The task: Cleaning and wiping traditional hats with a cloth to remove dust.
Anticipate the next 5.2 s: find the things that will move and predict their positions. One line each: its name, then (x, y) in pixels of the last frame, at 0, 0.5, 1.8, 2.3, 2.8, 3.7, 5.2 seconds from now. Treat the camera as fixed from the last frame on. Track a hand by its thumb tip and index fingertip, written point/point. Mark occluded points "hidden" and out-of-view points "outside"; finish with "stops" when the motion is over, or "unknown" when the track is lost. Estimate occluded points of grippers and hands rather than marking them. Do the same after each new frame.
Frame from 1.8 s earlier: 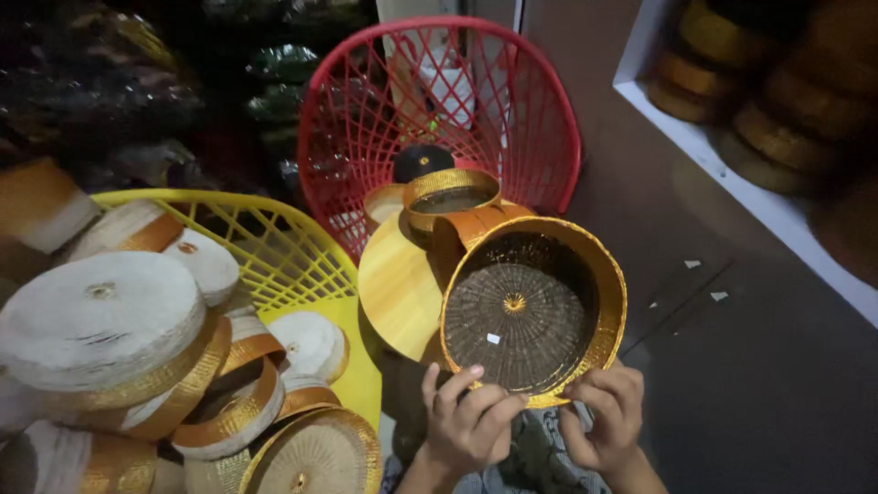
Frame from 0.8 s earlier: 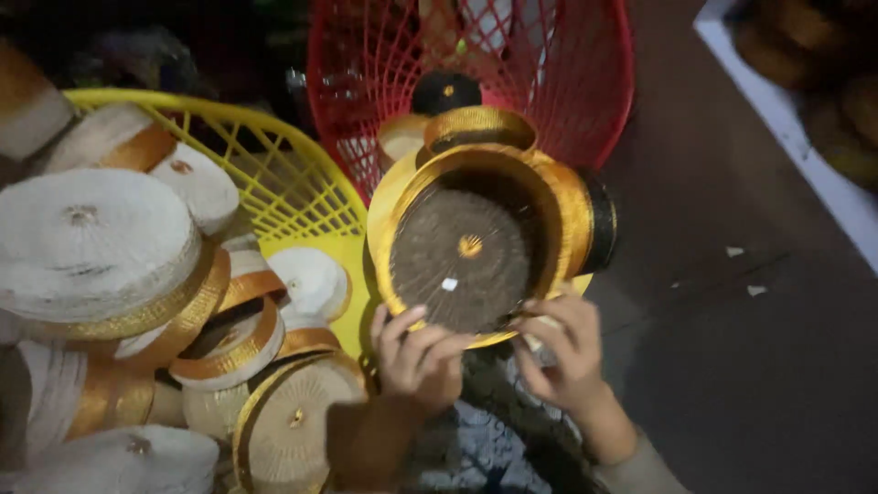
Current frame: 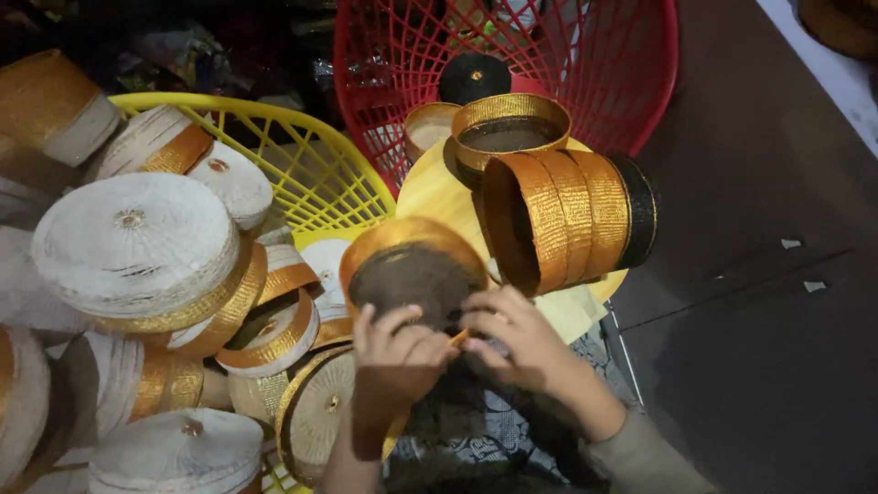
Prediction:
black woven hat with gold band: (414, 281) (408, 304) (431, 253) stops
stack of black and gold hats: (568, 218) (568, 218) (561, 200) (583, 202) (588, 185) (552, 105) (530, 99)
black woven hat with gold band: (510, 132) (510, 132) (510, 132) (503, 133) (491, 145) (521, 208) (525, 189)
left hand: (454, 347)/(441, 340) (443, 344)/(421, 336) (467, 176)/(485, 139) (474, 176)/(481, 172) (471, 187)/(480, 185) (471, 200)/(479, 200) (490, 192)/(491, 194)
right hand: (473, 338)/(471, 315) (540, 328)/(534, 300) (554, 273)/(535, 251) (610, 279)/(614, 266) (618, 267)/(645, 254) (589, 169)/(634, 145) (575, 157)/(603, 92)

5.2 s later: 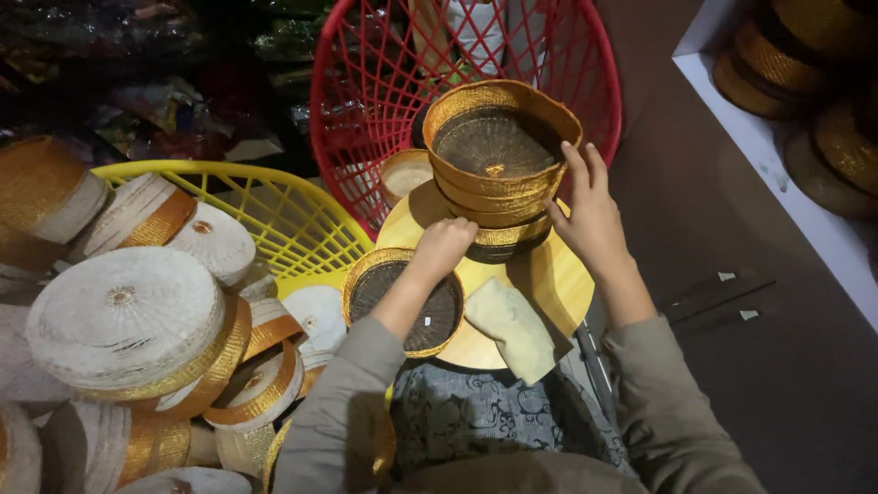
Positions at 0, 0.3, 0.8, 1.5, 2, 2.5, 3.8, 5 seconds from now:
black woven hat with gold band: (405, 303) (405, 303) (398, 303) (465, 333) (450, 359) (450, 353) (458, 363) (446, 333)
cream wiping cloth: (510, 328) (510, 328) (508, 323) (529, 352) (517, 365) (524, 341) (526, 345) (501, 385)
left hand: (465, 234)/(466, 235) (471, 276)/(463, 259) (394, 364)/(404, 343) (497, 358)/(486, 308) (490, 368)/(481, 322) (485, 378)/(483, 334) (500, 389)/(492, 343) (489, 395)/(466, 355)
right hand: (546, 204)/(568, 143) (555, 246)/(583, 186) (484, 352)/(488, 312) (517, 369)/(522, 334) (507, 383)/(508, 344) (508, 365)/(509, 325) (517, 370)/(515, 331) (510, 417)/(499, 378)

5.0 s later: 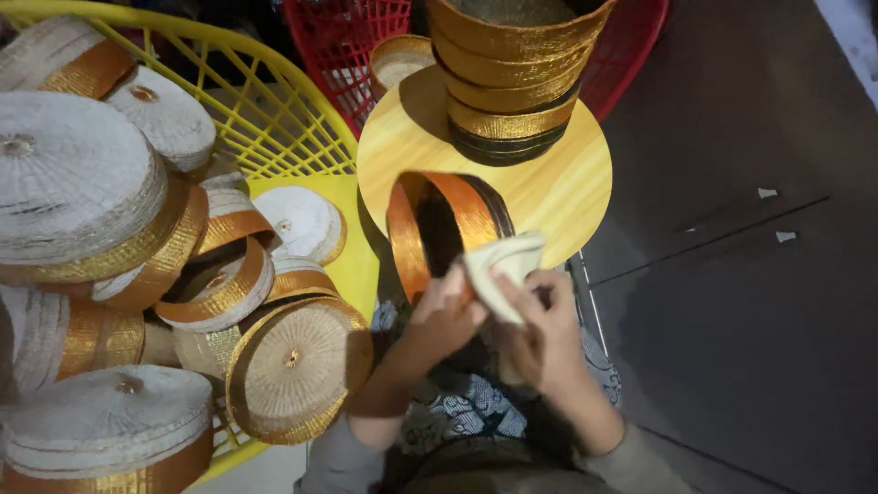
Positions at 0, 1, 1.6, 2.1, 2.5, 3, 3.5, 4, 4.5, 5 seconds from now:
black woven hat with gold band: (446, 233) (472, 258) (474, 269) (445, 260) (462, 267) (467, 261) (476, 251) (460, 239) (480, 254) (483, 280)
cream wiping cloth: (503, 272) (542, 229) (559, 243) (510, 276) (542, 256) (543, 236) (546, 255) (507, 282) (528, 284) (535, 283)
left hand: (486, 302)/(465, 263) (490, 334)/(478, 295) (494, 340)/(493, 297) (485, 319)/(483, 284) (496, 329)/(491, 273) (498, 331)/(491, 286) (505, 328)/(495, 292) (493, 316)/(493, 276) (516, 315)/(511, 276) (511, 324)/(509, 275)
right hand: (508, 319)/(500, 275) (544, 280)/(531, 234) (557, 288)/(550, 248) (522, 323)/(507, 298) (543, 300)/(539, 262) (548, 284)/(541, 240) (546, 299)/(541, 264) (510, 337)/(498, 299) (537, 333)/(527, 294) (543, 338)/(531, 298)

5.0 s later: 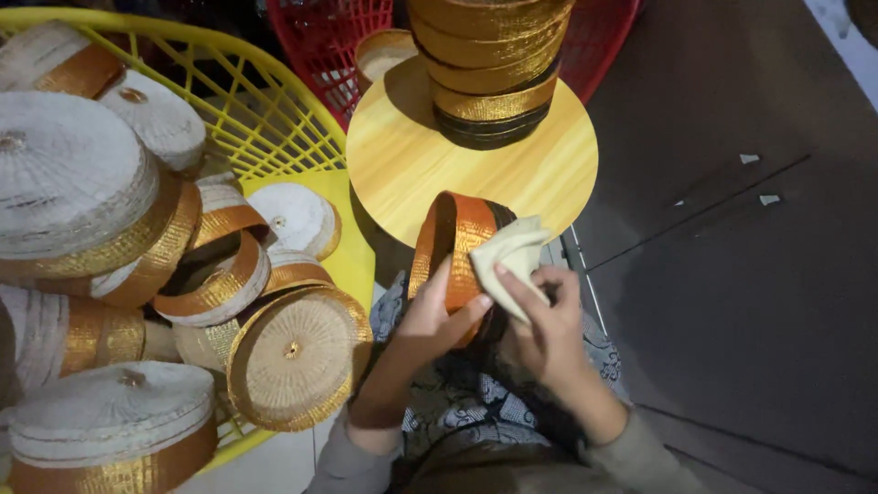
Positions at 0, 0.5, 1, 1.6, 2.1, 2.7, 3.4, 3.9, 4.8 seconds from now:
black woven hat with gold band: (460, 261) (480, 257) (434, 237) (463, 266) (462, 265) (456, 266) (457, 269) (464, 281) (463, 255)
cream wiping cloth: (510, 261) (535, 239) (486, 264) (521, 242) (515, 232) (503, 246) (504, 256) (510, 252) (516, 244)
left hand: (488, 301)/(485, 255) (483, 310)/(485, 277) (431, 256)/(419, 223) (452, 286)/(441, 249) (448, 285)/(433, 249) (443, 286)/(430, 248) (446, 286)/(433, 251) (461, 298)/(449, 250) (480, 316)/(477, 271)
right hand: (521, 315)/(506, 275) (537, 265)/(534, 222) (506, 319)/(478, 277) (524, 277)/(514, 237) (529, 274)/(512, 232) (517, 292)/(497, 254) (516, 306)/(498, 271) (525, 303)/(509, 262) (529, 295)/(515, 259)

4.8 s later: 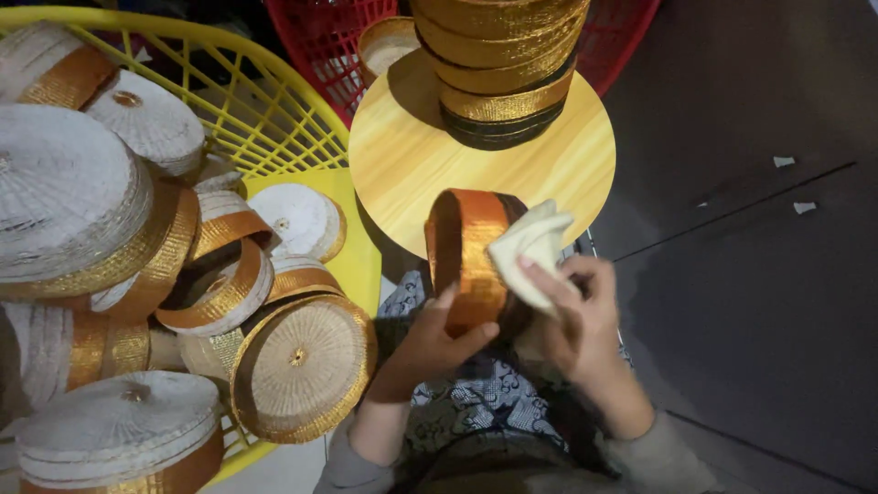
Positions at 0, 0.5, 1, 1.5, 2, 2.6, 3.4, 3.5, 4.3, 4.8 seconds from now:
black woven hat with gold band: (475, 261) (477, 250) (482, 247) (484, 245) (486, 260) (483, 279) (466, 263) stops
cream wiping cloth: (531, 251) (527, 267) (520, 268) (516, 268) (537, 252) (567, 243) (520, 251) (502, 264) (512, 260) (517, 261)
left hand: (491, 325)/(488, 277) (495, 316)/(491, 270) (498, 314)/(492, 266) (499, 314)/(489, 271) (499, 331)/(495, 290) (448, 314)/(454, 253) (440, 273)/(424, 233) (433, 267)/(420, 230) (413, 264)/(416, 238) (423, 265)/(424, 239)
right hand: (543, 304)/(530, 268) (538, 326)/(523, 282) (534, 326)/(512, 289) (534, 326)/(507, 286) (554, 296)/(535, 262) (570, 271)/(565, 231) (533, 300)/(511, 257) (519, 315)/(490, 274) (510, 310)/(494, 265) (519, 302)/(504, 263)

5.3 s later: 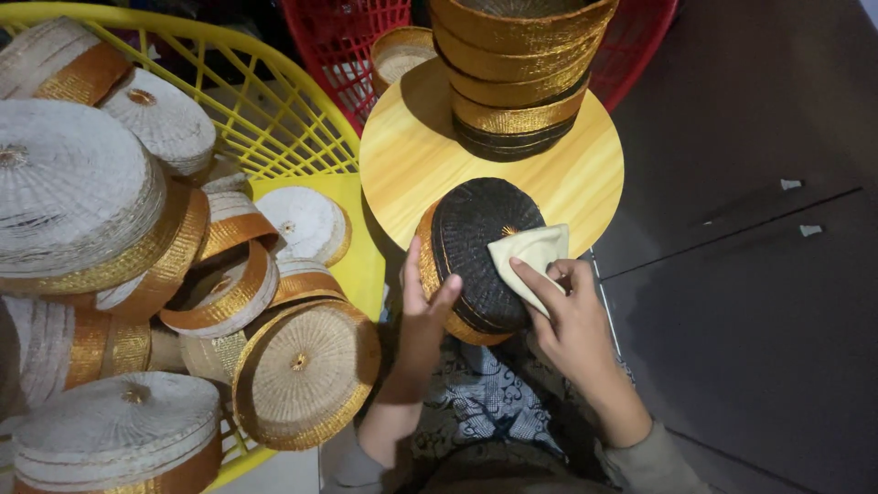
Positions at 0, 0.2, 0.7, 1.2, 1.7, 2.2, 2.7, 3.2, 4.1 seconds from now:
black woven hat with gold band: (480, 261) (481, 262) (483, 261) (480, 261) (478, 259) (475, 258) (462, 255) (468, 251) (475, 254)
cream wiping cloth: (530, 261) (530, 262) (546, 252) (529, 261) (514, 276) (536, 266) (539, 262) (511, 275) (527, 268)
left hand: (450, 277)/(421, 238) (468, 282)/(418, 237) (460, 285)/(421, 234) (462, 286)/(418, 237) (460, 287)/(415, 238) (452, 285)/(412, 238) (438, 281)/(401, 234) (448, 284)/(407, 237) (448, 283)/(415, 244)
right hand: (530, 303)/(516, 264) (530, 305)/(517, 264) (552, 295)/(536, 250) (545, 316)/(516, 273) (526, 329)/(495, 289) (549, 315)/(526, 270) (552, 308)/(526, 273) (519, 335)/(493, 294) (527, 331)/(507, 273)

